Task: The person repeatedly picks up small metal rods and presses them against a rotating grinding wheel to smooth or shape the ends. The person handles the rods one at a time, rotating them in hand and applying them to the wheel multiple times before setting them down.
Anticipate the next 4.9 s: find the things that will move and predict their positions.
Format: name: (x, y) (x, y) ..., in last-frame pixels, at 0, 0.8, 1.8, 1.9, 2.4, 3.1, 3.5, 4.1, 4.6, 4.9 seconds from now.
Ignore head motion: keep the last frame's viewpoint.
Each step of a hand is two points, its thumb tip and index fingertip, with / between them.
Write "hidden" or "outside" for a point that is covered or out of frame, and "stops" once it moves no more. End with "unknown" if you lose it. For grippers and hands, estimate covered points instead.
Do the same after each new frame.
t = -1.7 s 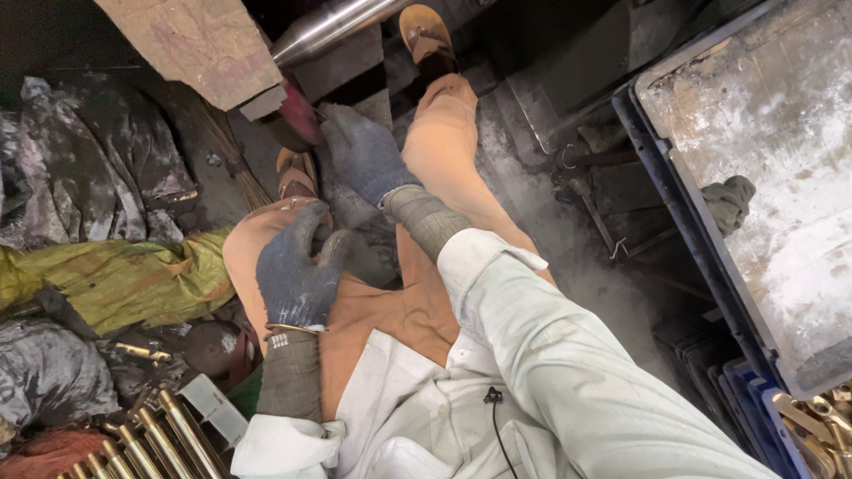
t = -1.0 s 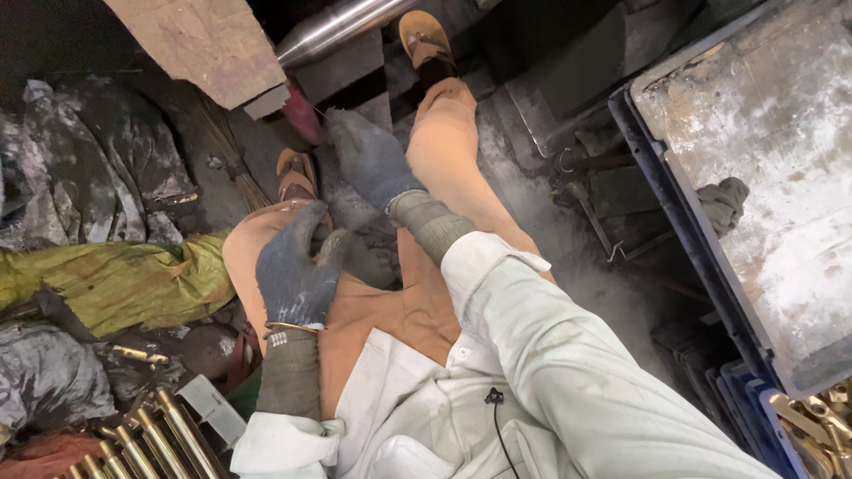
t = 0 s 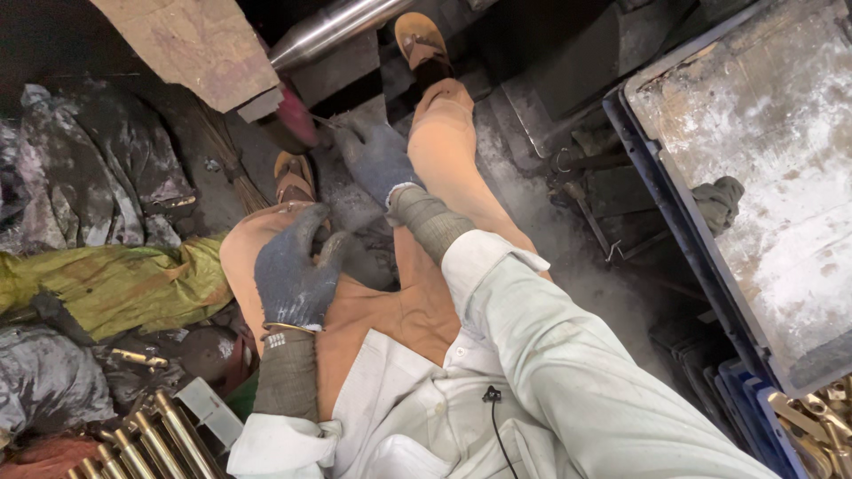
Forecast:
left hand: (345, 237)/(323, 208) (346, 235)/(325, 209) (351, 241)/(327, 213) (352, 241)/(328, 213) (351, 242)/(332, 216) (355, 244)/(338, 222) stops
right hand: (340, 131)/(339, 118) (332, 142)/(323, 141) (339, 133)/(338, 117) (341, 131)/(339, 113) (346, 146)/(333, 136) (330, 144)/(317, 149) (328, 146)/(319, 149) (326, 150)/(315, 149) (320, 157)/(318, 162) (325, 157)/(322, 161)

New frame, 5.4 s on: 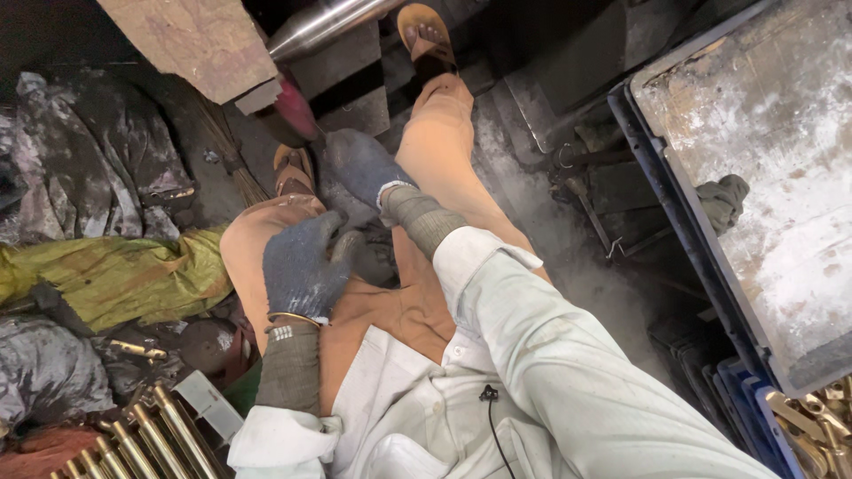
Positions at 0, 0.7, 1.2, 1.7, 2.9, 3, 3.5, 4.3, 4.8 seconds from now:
right hand: (333, 146)/(332, 149) (347, 159)/(344, 152) (341, 156)/(339, 149) (341, 151)/(341, 148) (340, 152)/(340, 148) (339, 151)/(340, 148) (332, 143)/(335, 145) (336, 152)/(336, 146) (339, 150)/(340, 150)

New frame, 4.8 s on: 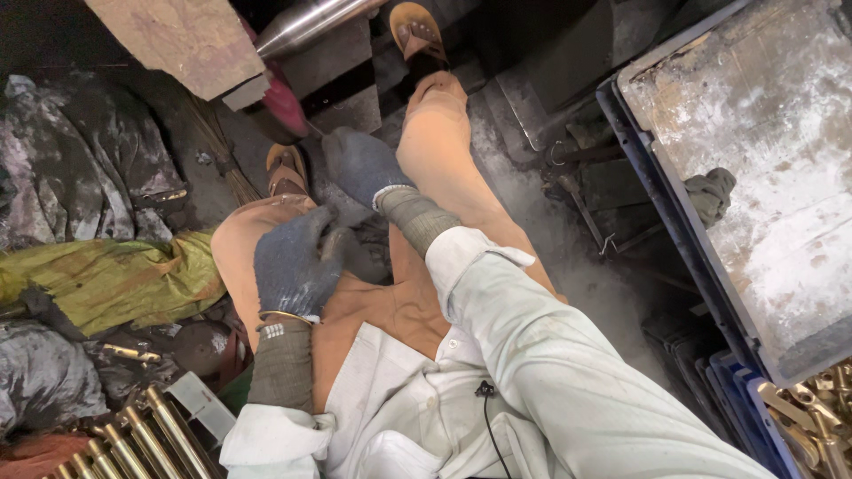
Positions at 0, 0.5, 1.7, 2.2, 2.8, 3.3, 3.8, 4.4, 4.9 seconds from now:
right hand: (331, 150)/(333, 151) (330, 148)/(334, 150) (347, 156)/(343, 147) (333, 156)/(332, 150) (330, 151)/(333, 153) (332, 145)/(337, 153) (336, 158)/(333, 151) (334, 136)/(336, 139) (342, 157)/(342, 151)

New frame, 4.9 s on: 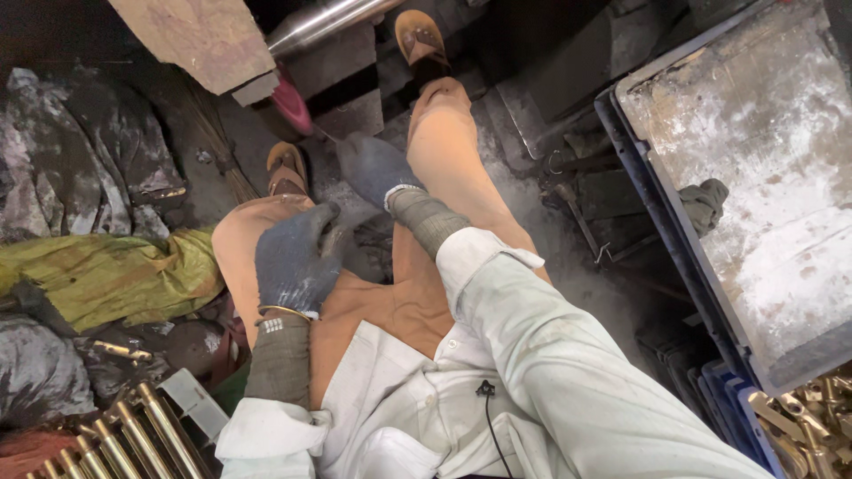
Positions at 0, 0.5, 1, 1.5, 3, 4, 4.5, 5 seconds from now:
left hand: (342, 227)/(333, 210) (340, 227)/(331, 208) (343, 227)/(330, 208) (341, 224)/(332, 209) (312, 257)/(334, 248) (326, 151)/(327, 148) (347, 147)/(348, 129) (349, 138)/(351, 129)
right hand: (345, 158)/(345, 152) (344, 163)/(341, 155) (357, 166)/(350, 155) (345, 139)/(335, 140) (329, 265)/(331, 278) (336, 288)/(347, 283) (362, 284)/(375, 278) (352, 284)/(362, 270)

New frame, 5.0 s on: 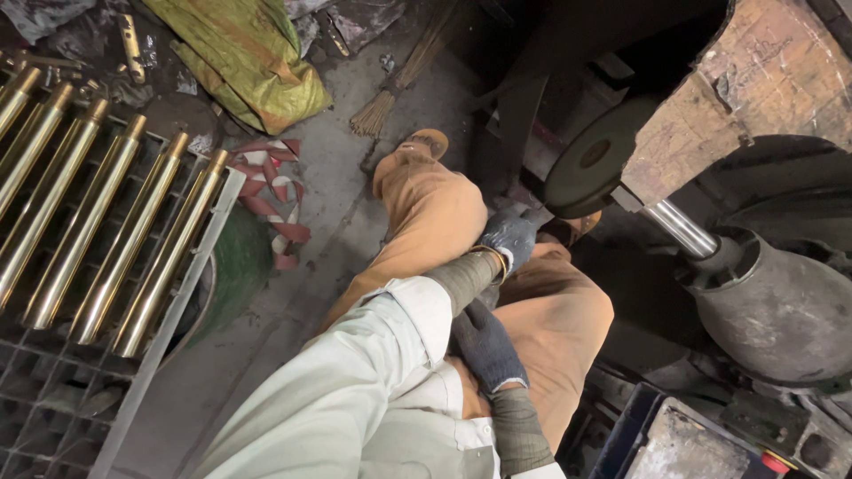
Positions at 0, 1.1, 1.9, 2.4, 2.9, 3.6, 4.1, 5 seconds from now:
left hand: (532, 224)/(535, 219) (534, 227)/(541, 219) (530, 208)/(531, 214) (522, 220)/(524, 221) (532, 220)/(536, 232) (538, 212)/(536, 226) stops

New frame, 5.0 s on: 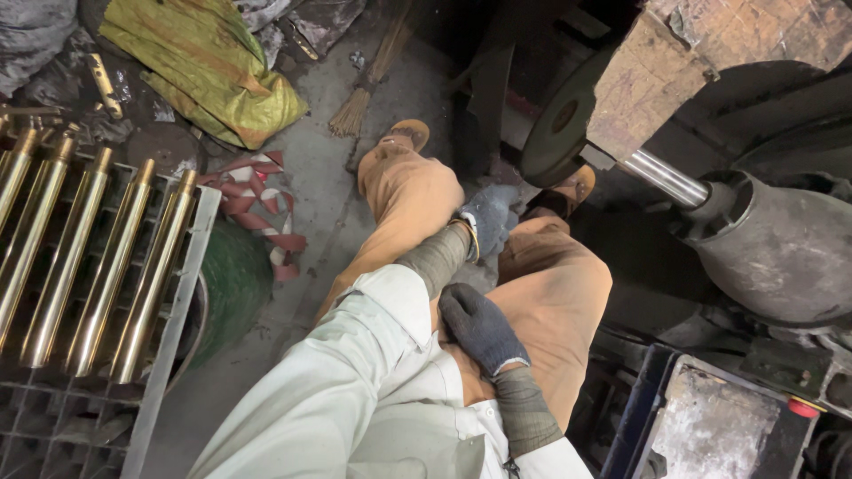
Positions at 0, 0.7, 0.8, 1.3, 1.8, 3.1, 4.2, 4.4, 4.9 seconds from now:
left hand: (517, 189)/(505, 211) (519, 190)/(514, 206) (520, 191)/(514, 206) (523, 189)/(515, 205) (522, 189)/(518, 207) (525, 188)/(520, 206) (504, 215)/(511, 202) (510, 213)/(516, 201) (518, 201)/(521, 199)

